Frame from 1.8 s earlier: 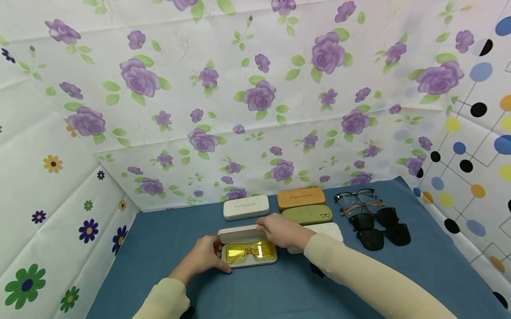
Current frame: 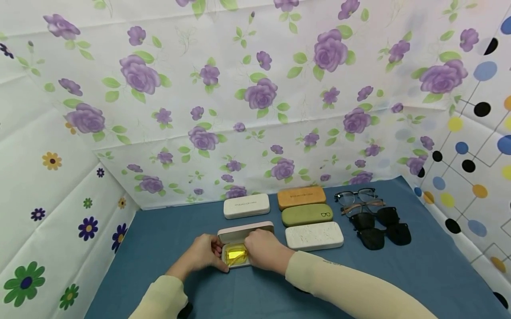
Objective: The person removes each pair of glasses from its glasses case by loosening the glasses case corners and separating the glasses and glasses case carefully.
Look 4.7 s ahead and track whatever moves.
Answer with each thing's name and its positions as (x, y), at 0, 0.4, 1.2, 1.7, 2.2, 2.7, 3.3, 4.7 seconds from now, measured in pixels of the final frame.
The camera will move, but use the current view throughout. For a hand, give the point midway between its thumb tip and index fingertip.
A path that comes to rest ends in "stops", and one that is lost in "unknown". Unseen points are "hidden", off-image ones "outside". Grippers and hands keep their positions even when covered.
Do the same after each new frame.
yellow-tinted glasses: (240, 254) (241, 254) (239, 255) (239, 255) (242, 257) (270, 247) (355, 230) (386, 253)
right hand: (248, 248) (249, 248) (246, 250) (247, 250) (249, 252) (276, 241) (354, 229) (384, 252)

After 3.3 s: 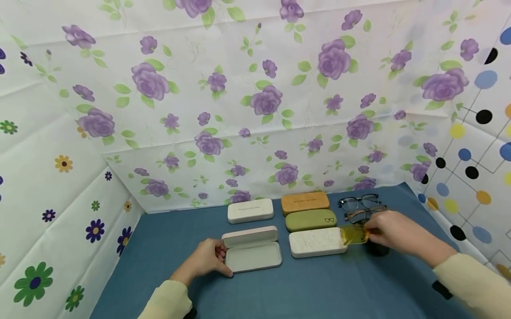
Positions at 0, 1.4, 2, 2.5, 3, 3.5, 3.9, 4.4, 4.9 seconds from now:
yellow-tinted glasses: (359, 234) (390, 257) (391, 257) (388, 258) (395, 251) stops
right hand: (358, 234) (389, 258) (389, 257) (380, 246) (320, 222) (271, 218) (260, 227) (261, 228) (261, 231)

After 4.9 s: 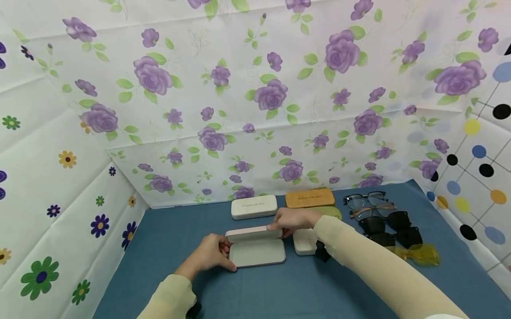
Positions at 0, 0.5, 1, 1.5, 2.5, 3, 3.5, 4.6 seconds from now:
pink glasses case: (256, 246) (256, 247) (257, 246) (257, 246) (257, 248) (256, 248) (255, 248) (254, 233)
left hand: (232, 256) (232, 254) (234, 228) (236, 231) (236, 234) (237, 241) (240, 250) (238, 236)
right hand: (265, 228) (265, 230) (266, 232) (265, 232) (265, 235) (267, 239) (268, 243) (271, 234)

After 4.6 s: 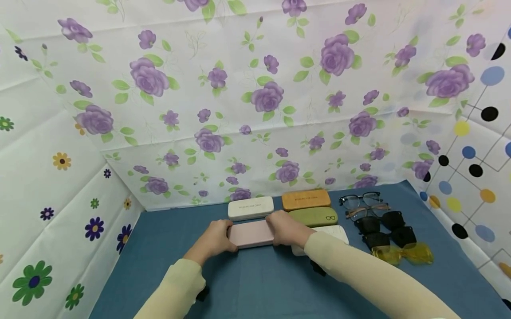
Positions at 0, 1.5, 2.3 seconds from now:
left hand: (235, 238) (233, 235) (228, 214)
right hand: (268, 235) (265, 231) (268, 211)

